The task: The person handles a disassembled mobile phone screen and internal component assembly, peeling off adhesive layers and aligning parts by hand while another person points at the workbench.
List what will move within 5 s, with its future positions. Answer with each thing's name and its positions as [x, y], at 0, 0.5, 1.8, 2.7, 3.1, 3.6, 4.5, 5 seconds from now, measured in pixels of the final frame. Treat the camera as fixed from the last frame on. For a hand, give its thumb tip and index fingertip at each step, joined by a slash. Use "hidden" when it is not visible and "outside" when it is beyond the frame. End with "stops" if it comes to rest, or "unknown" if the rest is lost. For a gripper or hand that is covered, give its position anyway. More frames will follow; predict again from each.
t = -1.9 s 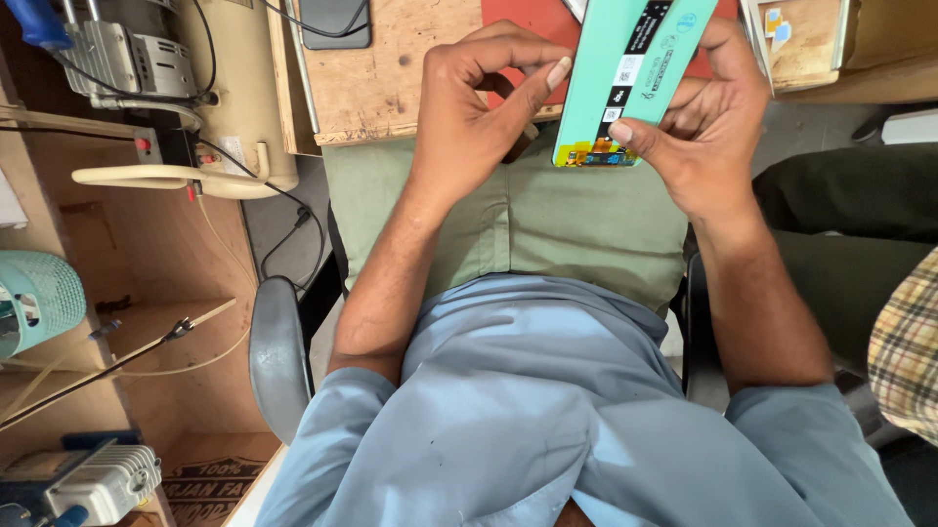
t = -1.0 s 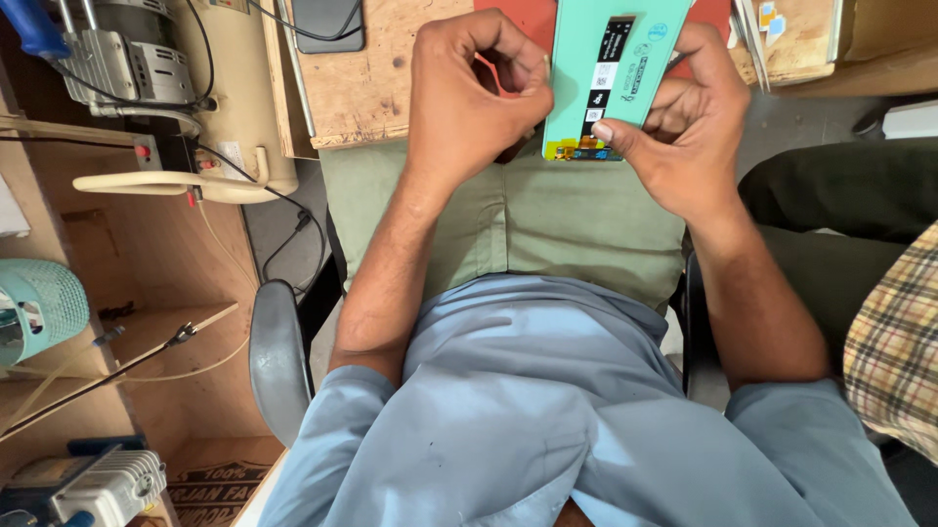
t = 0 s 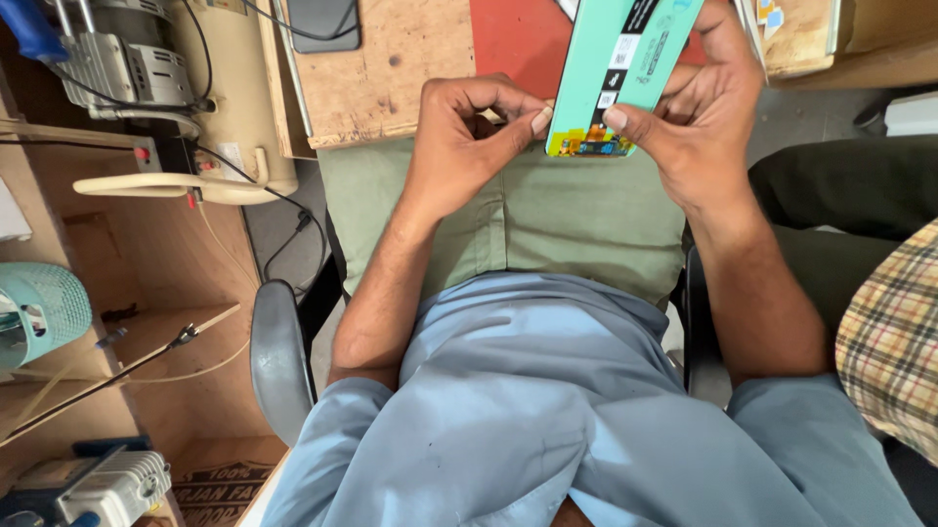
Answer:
mint-green phone display panel: [627, 35] [643, 34] [669, 36] [668, 32] [670, 34] [674, 44] [678, 32] [685, 50]
left hand: [541, 120]/[546, 117] [540, 138]/[541, 143] [548, 125]/[550, 124] [549, 124]/[554, 122] [556, 120]/[563, 115] [552, 125]/[551, 125] [543, 102]/[547, 90] [536, 109]/[538, 115]
right hand: [608, 104]/[661, 9] [617, 93]/[680, 5] [620, 86]/[688, 6] [623, 81]/[671, 19] [625, 82]/[680, 19] [611, 89]/[672, 29] [625, 76]/[659, 30] [609, 97]/[657, 57]

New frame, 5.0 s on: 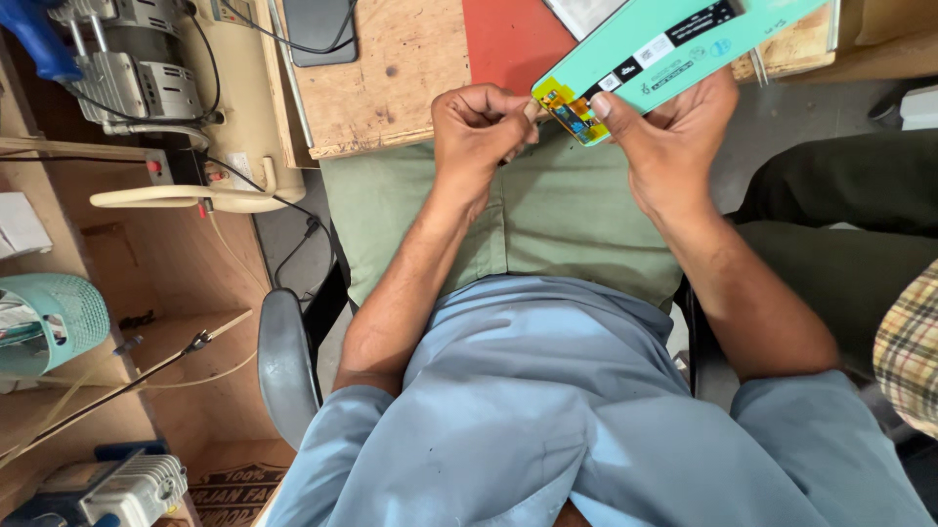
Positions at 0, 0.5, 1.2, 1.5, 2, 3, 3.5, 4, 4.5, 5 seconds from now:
mint-green phone display panel: [676, 44] [661, 50] [642, 56] [583, 85] [552, 114] [538, 130] [544, 132] [545, 132] [541, 129] [539, 128]
left hand: [530, 108]/[532, 113] [520, 106]/[516, 119] [506, 72]/[507, 67] [592, 89]/[581, 70] [564, 111]/[543, 107] [550, 143]/[519, 129] [555, 144]/[531, 126] [547, 142]/[538, 117] [541, 138]/[526, 121] [539, 141]/[524, 122]
right hand: [602, 93]/[648, 52] [589, 99]/[633, 71] [577, 114]/[618, 71] [540, 155]/[562, 88] [649, 80]/[658, 54] [640, 84]/[644, 103] [627, 104]/[624, 92] [614, 121]/[621, 116] [608, 110]/[619, 108] [605, 117]/[612, 111]

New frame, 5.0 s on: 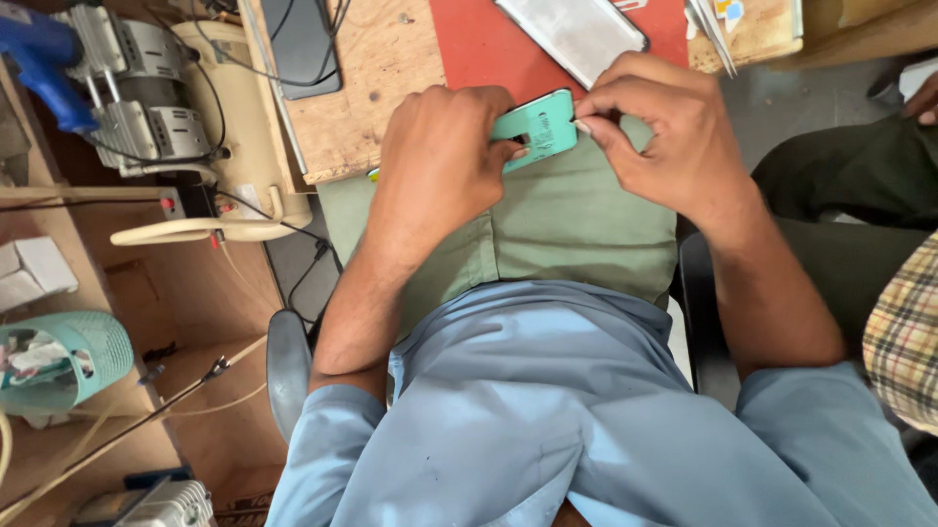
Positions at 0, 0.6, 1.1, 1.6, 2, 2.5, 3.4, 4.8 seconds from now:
left hand: [518, 150]/[501, 133] [523, 144]/[504, 131] [525, 146]/[507, 127] [517, 144]/[491, 131] [515, 118]/[509, 94] [534, 127]/[528, 98] [537, 122]/[524, 111] [541, 128]/[527, 123]
right hand: [584, 122]/[588, 116] [587, 109]/[596, 108] [588, 104]/[599, 105] [670, 91]/[675, 99] [636, 66]/[638, 65] [605, 98]/[604, 84] [609, 89]/[622, 97] [594, 95]/[607, 101]

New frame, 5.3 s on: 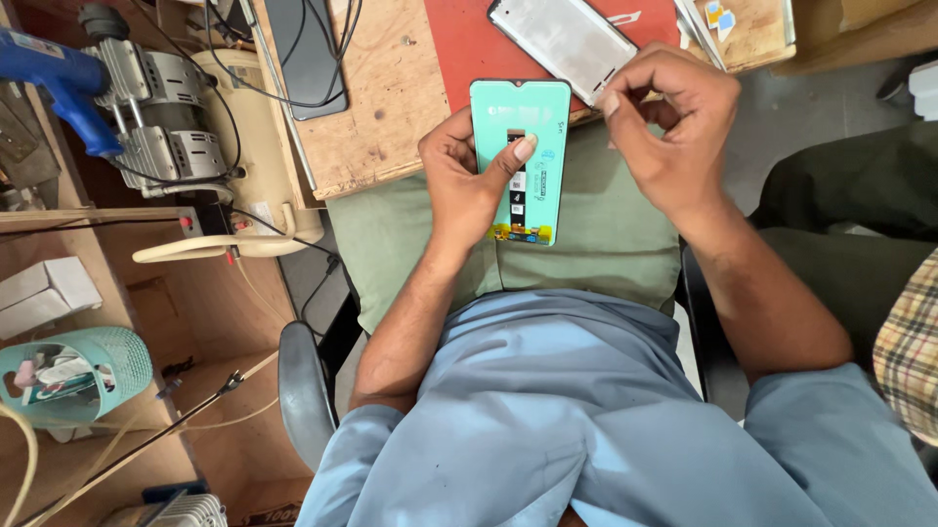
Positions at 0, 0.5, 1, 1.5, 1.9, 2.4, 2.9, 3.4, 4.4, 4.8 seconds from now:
mint-green phone display panel: [520, 158] [527, 153] [531, 147] [534, 144] [532, 153] [522, 157] [526, 153] [516, 145] [516, 156] [522, 152]
right hand: [609, 94]/[610, 104] [588, 97]/[588, 93] [592, 104]/[597, 104] [592, 101]/[599, 100] [591, 106]/[603, 110] [619, 108]/[621, 125] [584, 101]/[587, 102] [593, 104]/[604, 113] [578, 112]/[571, 96] [577, 113]/[573, 103]

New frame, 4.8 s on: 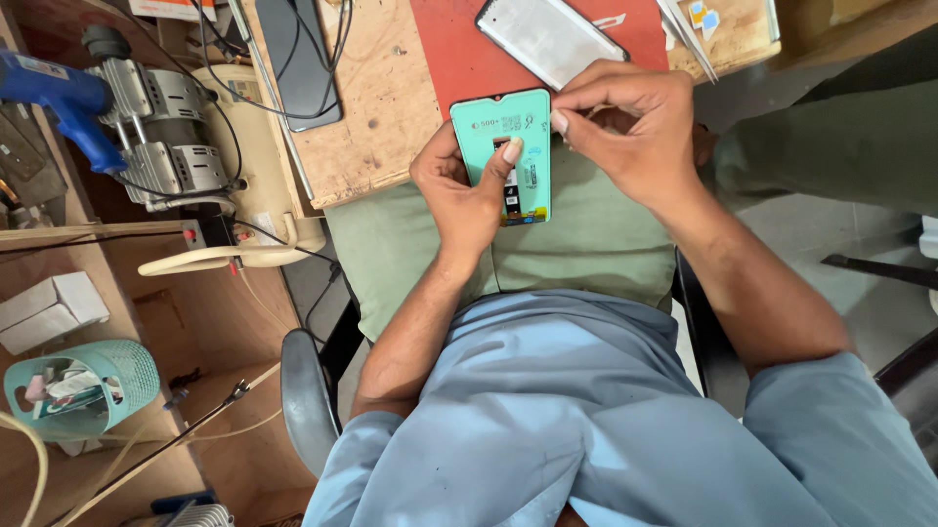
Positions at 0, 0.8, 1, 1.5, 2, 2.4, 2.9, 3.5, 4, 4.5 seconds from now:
mint-green phone display panel: [507, 155] [507, 145] [504, 153] [464, 151] [459, 143] [459, 135] [507, 133] [498, 124] stops
left hand: [516, 142]/[503, 126] [505, 140]/[495, 149] [501, 152]/[491, 150] [459, 133]/[453, 130] [456, 131]/[450, 127] [461, 113]/[449, 100] [510, 113]/[500, 99] [501, 116]/[487, 121] [491, 110]/[479, 96] [489, 105]/[479, 96]
right hand: [558, 115]/[553, 105] [563, 109]/[570, 110] [565, 119]/[572, 123] [552, 120]/[542, 131] [546, 115]/[544, 133] [519, 88]/[514, 79] [552, 100]/[546, 82] [542, 100]/[546, 94] [550, 98]/[553, 97] [540, 113]/[537, 105]

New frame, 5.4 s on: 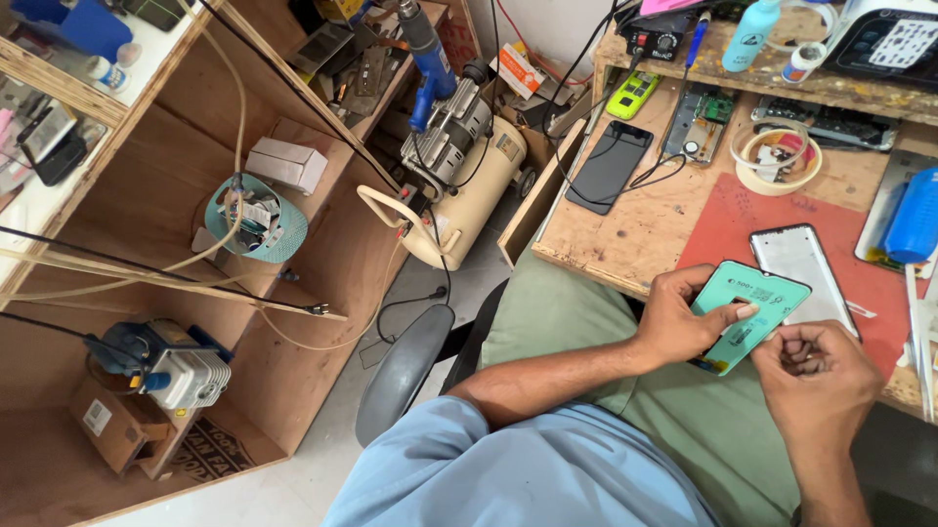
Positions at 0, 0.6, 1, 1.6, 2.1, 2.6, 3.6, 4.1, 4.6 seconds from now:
mint-green phone display panel: [742, 315] [730, 317] [731, 314] [734, 319] [735, 315] [736, 311] [774, 290] [723, 241] hidden
left hand: [747, 307]/[736, 307] [742, 304]/[736, 295] [738, 304]/[734, 292] [743, 310]/[738, 298] [742, 309]/[726, 309] [740, 302]/[727, 302] [774, 311]/[765, 282] [724, 260]/[728, 237] [759, 273]/[751, 247]
right hand: [771, 337]/[780, 345] [769, 340]/[774, 334] [761, 342]/[762, 335] [770, 343]/[767, 338] [766, 334]/[773, 340] [772, 336]/[775, 344] [708, 293]/[712, 286] [613, 303]/[618, 291] [593, 299]/[602, 280]

